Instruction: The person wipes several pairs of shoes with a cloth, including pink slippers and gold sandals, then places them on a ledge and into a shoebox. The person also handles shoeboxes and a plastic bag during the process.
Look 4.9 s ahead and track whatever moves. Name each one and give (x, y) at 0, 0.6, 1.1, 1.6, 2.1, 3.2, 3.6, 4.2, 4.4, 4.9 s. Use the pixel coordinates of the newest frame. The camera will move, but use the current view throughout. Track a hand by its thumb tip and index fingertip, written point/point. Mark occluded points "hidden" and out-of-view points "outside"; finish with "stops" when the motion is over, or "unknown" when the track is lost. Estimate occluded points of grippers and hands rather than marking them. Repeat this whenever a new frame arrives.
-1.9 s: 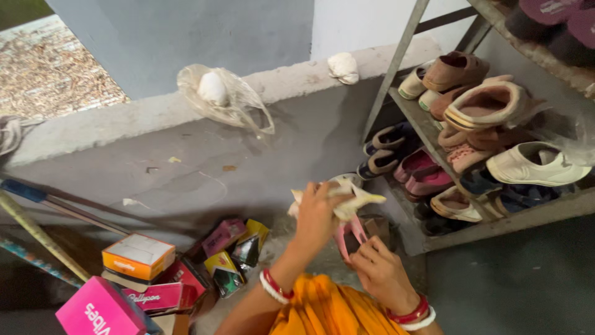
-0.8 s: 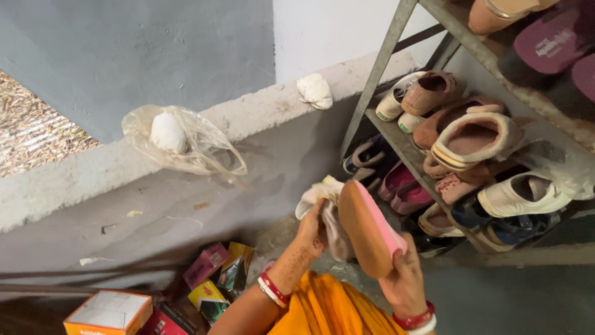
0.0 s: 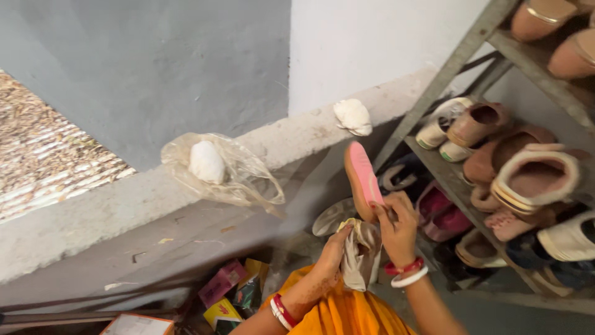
pink slip-on shoe: (363, 181) (305, 127) stops
white cloth with yellow trim: (360, 253) (319, 226) (299, 180) (277, 148) stops
gold wedge sandal: hidden hidden hidden hidden outside outside outside outside (423, 197) (238, 232)
left hand: (347, 228)/(361, 234) (305, 212)/(316, 207) (285, 176)/(281, 156) (269, 179)/(260, 153) (340, 187)/(352, 178) (471, 260)/(481, 263) (482, 262)/(491, 265) (452, 253)/(460, 243) (399, 241)/(404, 210) (246, 246)/(243, 233)
right hand: (375, 204)/(380, 205) (312, 147)/(311, 136) (292, 162)/(286, 136) (284, 152)/(279, 141) (376, 199)/(373, 187) outside outside outside (438, 271)/(454, 259) (289, 206)/(283, 201)

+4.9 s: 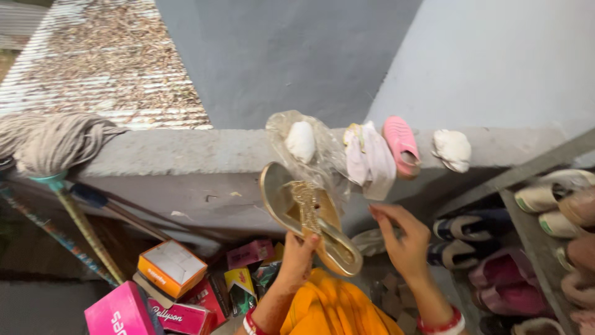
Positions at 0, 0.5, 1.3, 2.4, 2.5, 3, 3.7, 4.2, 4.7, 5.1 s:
gold wedge sandal: (310, 218) (274, 190) (299, 171) (302, 175) (300, 173) (273, 166) (256, 138) (251, 136) (232, 147) (237, 144)
smooth white stuffing wad: (300, 141) (300, 132) (315, 163) (290, 152) (288, 152) (266, 149) (259, 137) (251, 132) (230, 137) (237, 134)
left hand: (316, 233)/(313, 220) (263, 196)/(282, 182) (291, 172)/(303, 170) (294, 177)/(310, 177) (287, 178)/(308, 173) (264, 166)/(282, 168) (244, 145)/(232, 142) (244, 146)/(236, 132) (222, 144)/(209, 136) (285, 155)/(285, 143)
right hand: (381, 214)/(376, 207) (297, 148)/(294, 126) (334, 170)/(321, 154) (306, 166)/(306, 152) (305, 170)/(305, 156) (301, 154)/(295, 142) (279, 177)/(275, 155) (281, 176)/(275, 153) (296, 167)/(289, 156) (330, 163)/(323, 156)

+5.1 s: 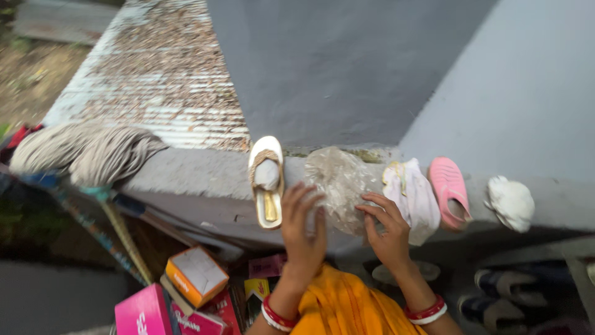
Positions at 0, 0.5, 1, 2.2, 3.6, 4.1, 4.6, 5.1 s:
gold wedge sandal: hidden hidden hidden hidden (402, 274) (391, 261) (392, 250) (378, 246)
crumpled white stuffing wad: (510, 203) (510, 203) (510, 203) (510, 203) (510, 203) (510, 203) (538, 200) (414, 268)
left hand: (319, 207)/(321, 196) (427, 277)/(435, 278) outside unknown
right hand: (367, 214)/(360, 206) (473, 303)/(465, 293) outside outside (413, 304)/(405, 283) (500, 239)/(505, 229) (527, 209)/(551, 195) (415, 284)/(432, 264)

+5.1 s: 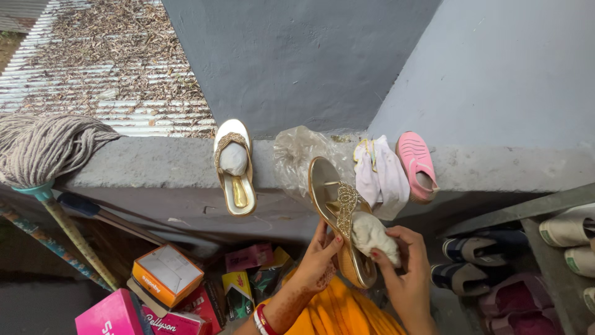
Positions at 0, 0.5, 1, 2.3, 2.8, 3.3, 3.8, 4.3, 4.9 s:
gold wedge sandal: (342, 221) (325, 225) (328, 225) (385, 229) (374, 225) (355, 215) (339, 164) stops
crumpled white stuffing wad: (374, 237) (329, 226) (327, 210) (387, 208) (372, 204) (350, 193) (334, 149) stops
clear plastic bag: (305, 160) (305, 160) (305, 160) (309, 158) (300, 170) (322, 191) (314, 160) (310, 162) (315, 170)
left hand: (340, 237)/(330, 212) (319, 241)/(316, 214) (329, 244)/(315, 211) (309, 164)/(299, 159) (305, 162)/(305, 152) (338, 238)/(341, 231) (305, 207)/(306, 195) (306, 217)/(313, 202) (303, 223)/(305, 210)
right hand: (374, 252)/(390, 232) (341, 259)/(343, 237) (336, 262)/(353, 224) (399, 260)/(402, 230) (383, 254)/(391, 223) (361, 231)/(374, 204) (336, 182)/(344, 156) (346, 181)/(351, 164) (219, 211)/(224, 168)

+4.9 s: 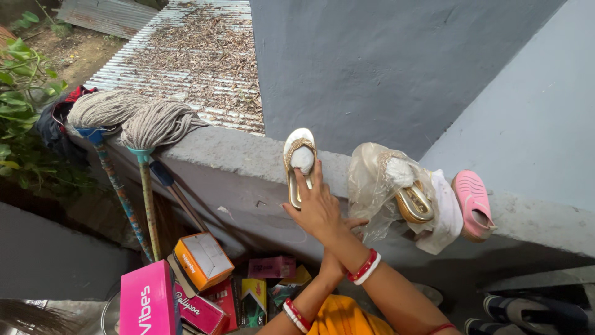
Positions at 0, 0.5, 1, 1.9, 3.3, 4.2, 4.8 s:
gold wedge sandal: (300, 168) (356, 183) (416, 226) (365, 184) (367, 178) (364, 178) (355, 174)
gold wedge sandal: (405, 189) (405, 189) (405, 189) (405, 189) (407, 181) (390, 186) (455, 225)
smooth white stuffing wad: (301, 159) (342, 157) (396, 199) (365, 173) (362, 171) (356, 164) (346, 165)
crumpled white stuffing wad: (399, 173) (399, 173) (399, 173) (399, 173) (407, 166) (386, 158) (431, 201)
clear plastic bag: (382, 186) (385, 170) (377, 172) (378, 174) (379, 166) (374, 168) (371, 167)
left hand: (361, 235)/(365, 223) (359, 229)/(358, 210) (369, 222)/(379, 187) (368, 243)/(382, 205) (391, 221)/(370, 195) (382, 217)/(362, 200) (370, 212)/(352, 196)
right hand: (287, 205)/(299, 167) (391, 217)/(387, 190) (446, 261)/(438, 233) (373, 223)/(380, 212) (412, 215)/(419, 195) (402, 214)/(406, 201) (534, 234)/(522, 231)

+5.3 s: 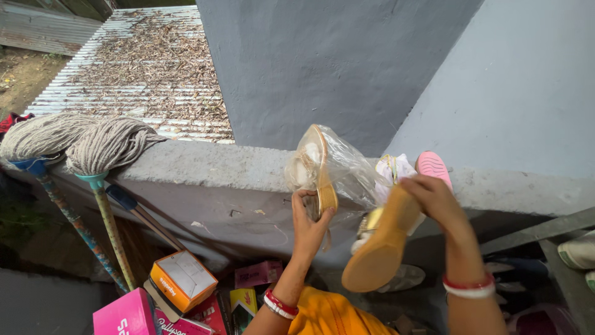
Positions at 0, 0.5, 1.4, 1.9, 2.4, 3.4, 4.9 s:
gold wedge sandal: (317, 172) (319, 171) (318, 173) (321, 170) (321, 170) (323, 174) (331, 179)
gold wedge sandal: (384, 238) (354, 217) (366, 188) (357, 180) (356, 181) (366, 184) (360, 179)
smooth white stuffing wad: (306, 165) (309, 164) (311, 165) (315, 165) (315, 165) (321, 164) (327, 169)
crumpled white stuffing wad: (363, 237) (364, 218) (365, 175) (356, 166) (355, 167) (361, 166) (357, 162)
clear plastic bag: (333, 167) (315, 159) (321, 160) (331, 161) (333, 160) (335, 165) (336, 176)
left hand: (331, 208)/(313, 194) (330, 207)/(312, 189) (332, 209)/(313, 188) (352, 216)/(330, 190) (361, 216)/(339, 187) (339, 216)/(336, 199) (342, 243)/(335, 233)
right hand: (406, 181)/(401, 190) (341, 162)/(348, 161) (376, 220)/(386, 209) (357, 215)/(356, 200) (385, 193)/(383, 192) (364, 205)/(375, 191) (373, 221)/(377, 206)

